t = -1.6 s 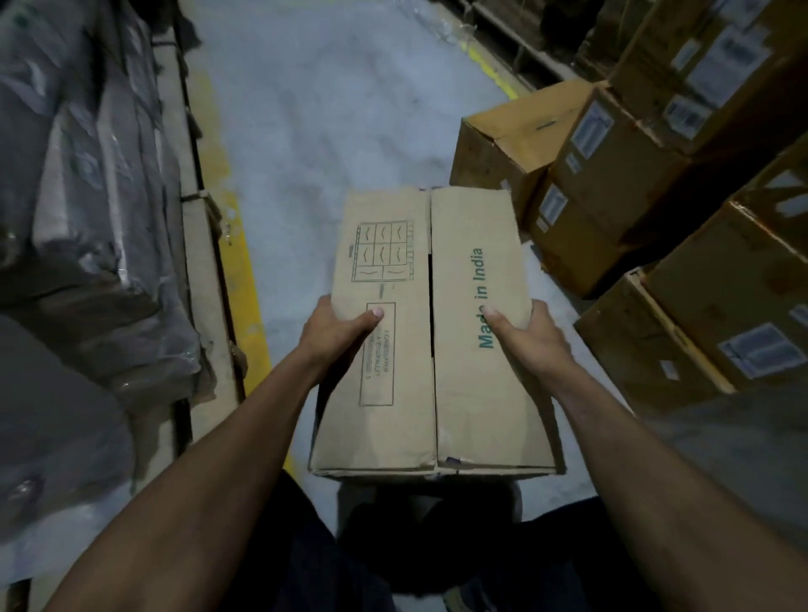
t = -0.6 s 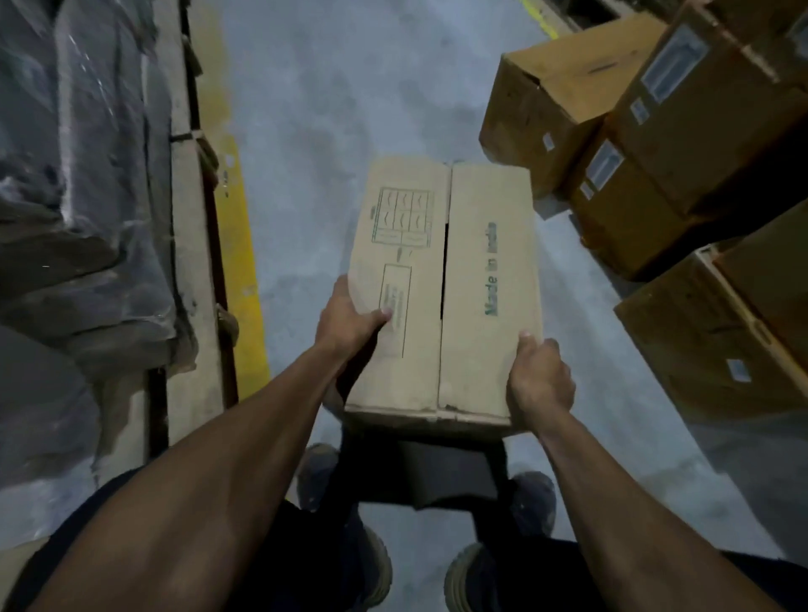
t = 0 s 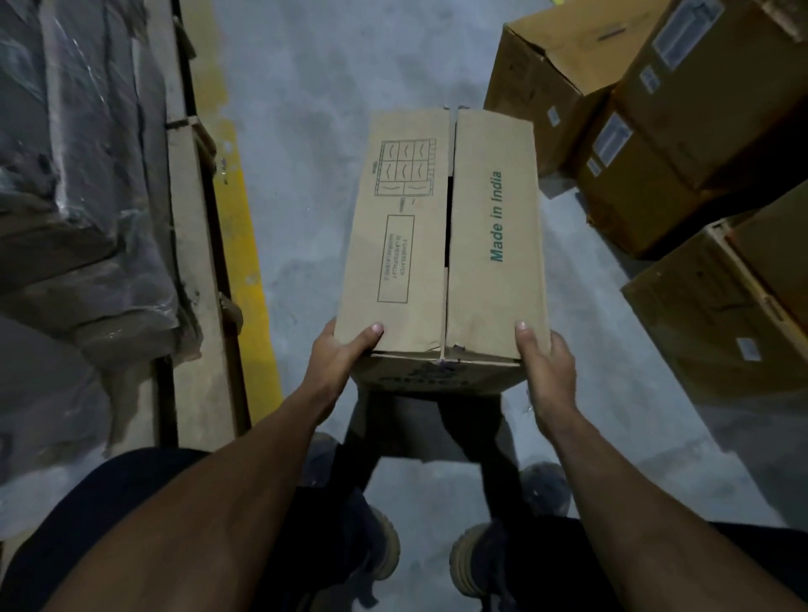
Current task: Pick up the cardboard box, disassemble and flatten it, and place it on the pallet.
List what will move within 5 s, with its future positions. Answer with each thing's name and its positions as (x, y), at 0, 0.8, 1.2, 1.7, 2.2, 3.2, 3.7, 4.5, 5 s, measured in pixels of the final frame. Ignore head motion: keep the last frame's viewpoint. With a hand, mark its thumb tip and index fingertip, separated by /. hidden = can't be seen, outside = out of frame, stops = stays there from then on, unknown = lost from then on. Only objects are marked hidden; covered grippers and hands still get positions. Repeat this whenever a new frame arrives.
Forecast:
Ariel cardboard box: (447, 250) (443, 323) (439, 375) (457, 303) (461, 267) (458, 375) (486, 325) (478, 242) (493, 207)
left hand: (376, 333)/(362, 323) (353, 233)/(352, 223) (378, 204)/(352, 140) (374, 469)/(353, 299) (384, 458)/(364, 285) (403, 210)/(348, 135) (421, 175)/(355, 104) (416, 161)/(342, 92) (419, 222)/(369, 159)
right hand: (522, 322)/(530, 327) (583, 299)/(586, 267) (593, 207)/(604, 194) (562, 159)/(611, 97) (481, 460)/(558, 313) (595, 239)/(673, 170) (572, 298)/(704, 222) (567, 231)/(644, 174) (553, 262)/(619, 211)

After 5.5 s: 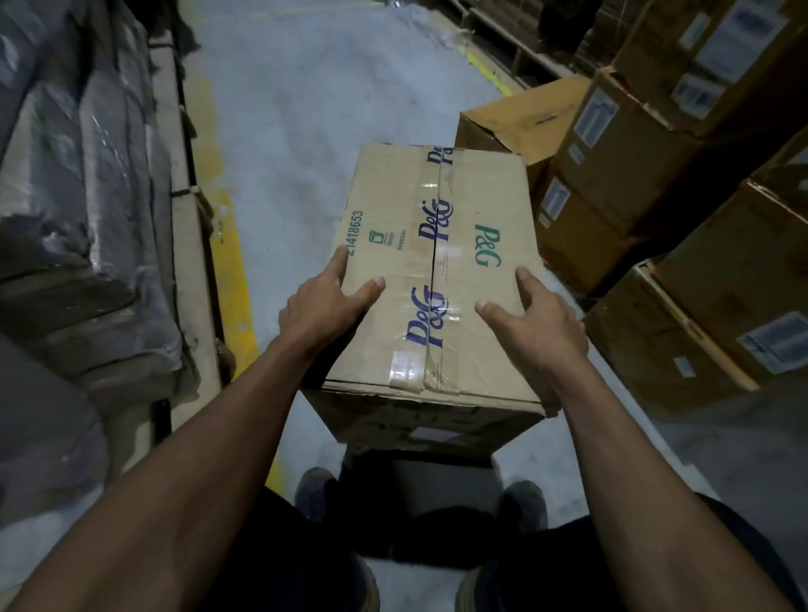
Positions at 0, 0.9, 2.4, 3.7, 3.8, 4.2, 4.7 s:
Ariel cardboard box: (437, 293) (447, 329) (412, 295) (402, 316) (402, 333) (399, 348) (398, 348)
left hand: (381, 279)/(349, 246) (398, 312)/(369, 275) (419, 337)/(389, 334) (325, 342)/(315, 349) (322, 358)/(311, 365) (315, 336)/(311, 361) (315, 337)/(319, 363)
right hand: (485, 297)/(526, 265) (506, 341)/(546, 302) (472, 332)/(484, 308) (475, 354)/(481, 322) (479, 373)/(482, 340) (408, 393)/(408, 374) (400, 369)/(425, 367)

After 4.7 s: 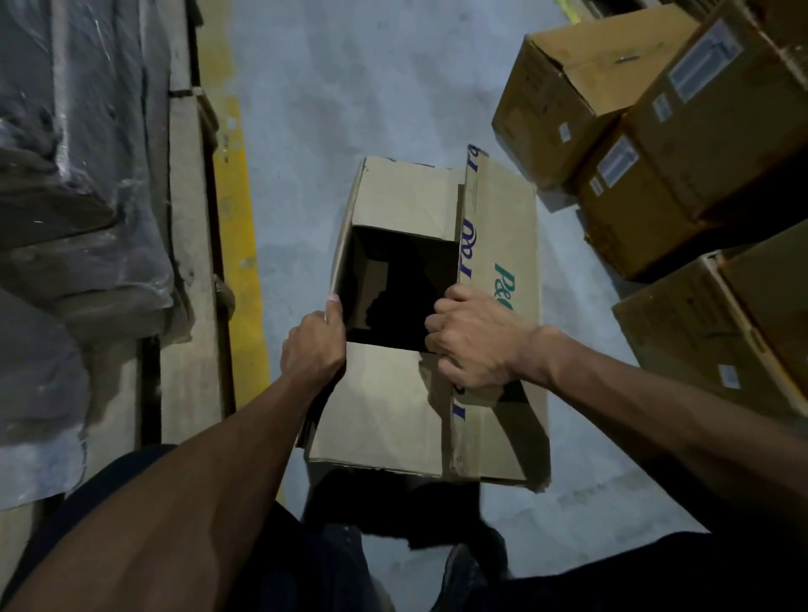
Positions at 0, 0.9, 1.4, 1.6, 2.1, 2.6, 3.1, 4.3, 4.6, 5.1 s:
Ariel cardboard box: (427, 322) (435, 322) (446, 288) (444, 288) (454, 314) (441, 343) (440, 327) (431, 361) (432, 355) (438, 330)
left hand: (330, 295)/(330, 323) (330, 294)/(323, 324) (345, 258)/(332, 286) (391, 281)/(379, 269) (417, 287)/(383, 317) (417, 452)/(399, 430) (417, 462)/(398, 432) (447, 225)/(456, 233) (451, 224)/(448, 220) (473, 204)/(471, 174)
right hand: (433, 353)/(458, 351) (530, 329)/(536, 346) (552, 291)/(542, 306) (523, 296)/(533, 273) (505, 306)/(524, 349) (478, 459)/(478, 422) (479, 466)/(481, 452) (534, 337)/(544, 327) (531, 342)/(539, 334) (532, 342)/(539, 334)

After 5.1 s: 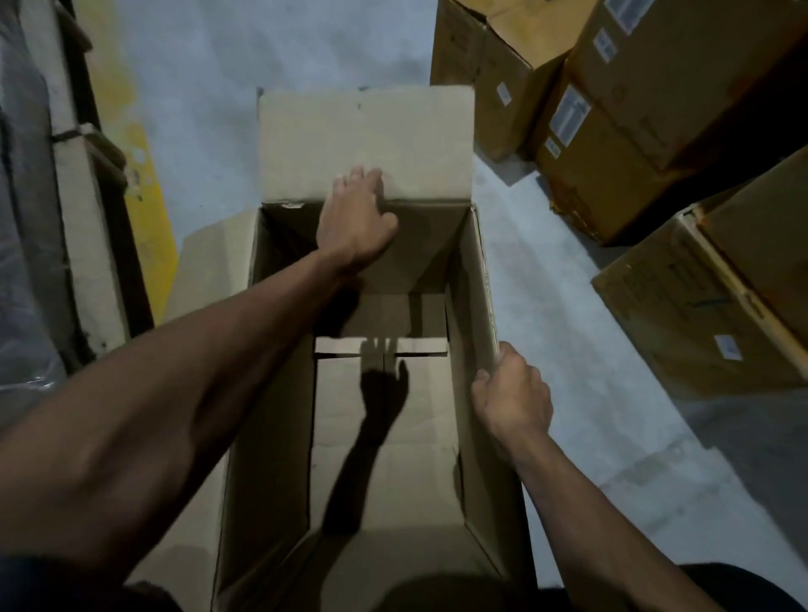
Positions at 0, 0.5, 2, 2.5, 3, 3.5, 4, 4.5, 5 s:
Ariel cardboard box: (372, 372) (374, 393) (375, 388) (378, 371) (418, 431) (399, 349) (374, 324) (394, 329) (414, 383)
left hand: (386, 214)/(379, 177) (397, 221)/(376, 210) (259, 423)/(255, 412) (202, 390)/(202, 380) (185, 417)/(174, 387) (464, 483)/(450, 437) (454, 465)/(417, 452) (446, 466)/(420, 442) (299, 389)/(245, 276)
right hand: (484, 367)/(492, 354) (486, 370)/(493, 354) (486, 429)/(495, 401) (544, 399)/(539, 367) (634, 487)/(613, 439) (605, 424)/(603, 363) (579, 391)/(592, 328) (586, 381)/(596, 322) (619, 412)/(627, 358)

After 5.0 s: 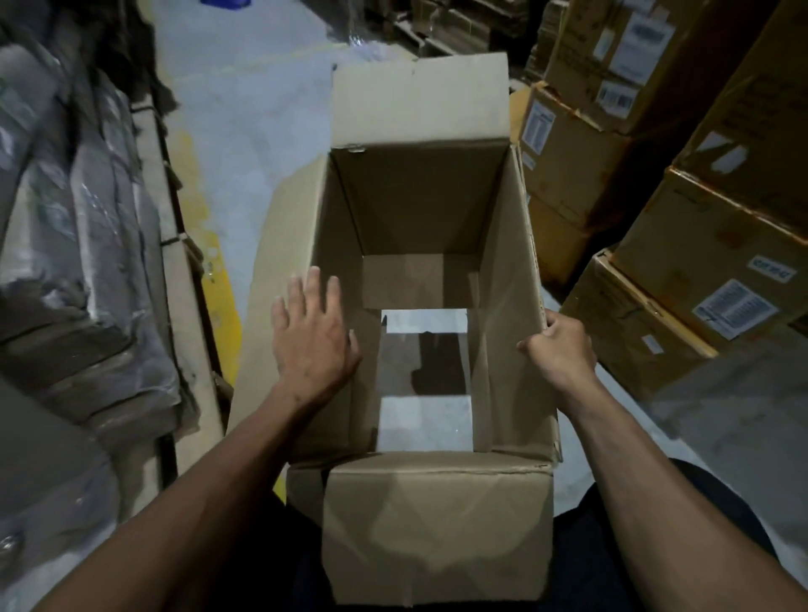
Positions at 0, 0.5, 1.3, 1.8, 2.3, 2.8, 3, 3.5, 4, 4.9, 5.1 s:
Ariel cardboard box: (414, 326) (425, 322) (464, 348) (503, 343) (496, 288) (404, 271) (384, 254) (384, 230) (397, 291) (398, 320) (396, 324)
left hand: (355, 331)/(331, 274) (311, 330)/(300, 320) (376, 390)/(373, 361) (517, 438)/(452, 355) (441, 367)/(437, 349) (371, 263)/(357, 280) (357, 244)/(345, 265) (316, 235)/(315, 246) (324, 283)/(347, 300) (365, 372)/(374, 395) (336, 366)/(346, 380)
right hand: (523, 333)/(527, 309) (542, 337)/(544, 310) (544, 321)/(552, 300) (536, 307)/(554, 293) (490, 271)/(498, 260) (443, 324)/(450, 305) (468, 307)/(461, 302) (495, 311)/(499, 301) (458, 322)/(460, 314) (458, 340)/(468, 326) (461, 337)/(473, 322)

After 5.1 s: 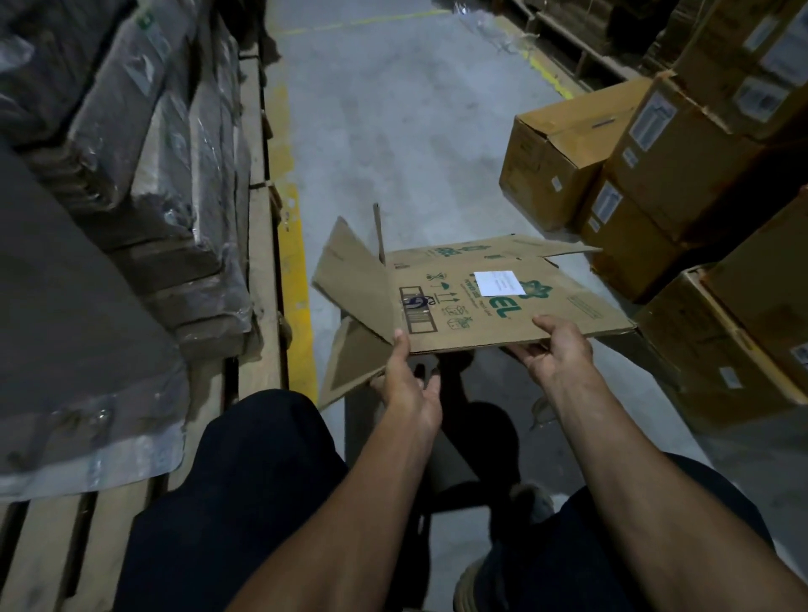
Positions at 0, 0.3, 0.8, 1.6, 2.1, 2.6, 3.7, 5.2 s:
Ariel cardboard box: (467, 297) (453, 291) (432, 283) (385, 24) outside hidden outside outside
left hand: (406, 323)/(408, 340) (398, 309)/(401, 317) (381, 331)/(374, 326) (284, 115)/(281, 141) outside unknown
right hand: (530, 323)/(543, 311) (517, 322)/(531, 312) (514, 317)/(521, 316) (536, 70)/(561, 88) outside outside outside outside

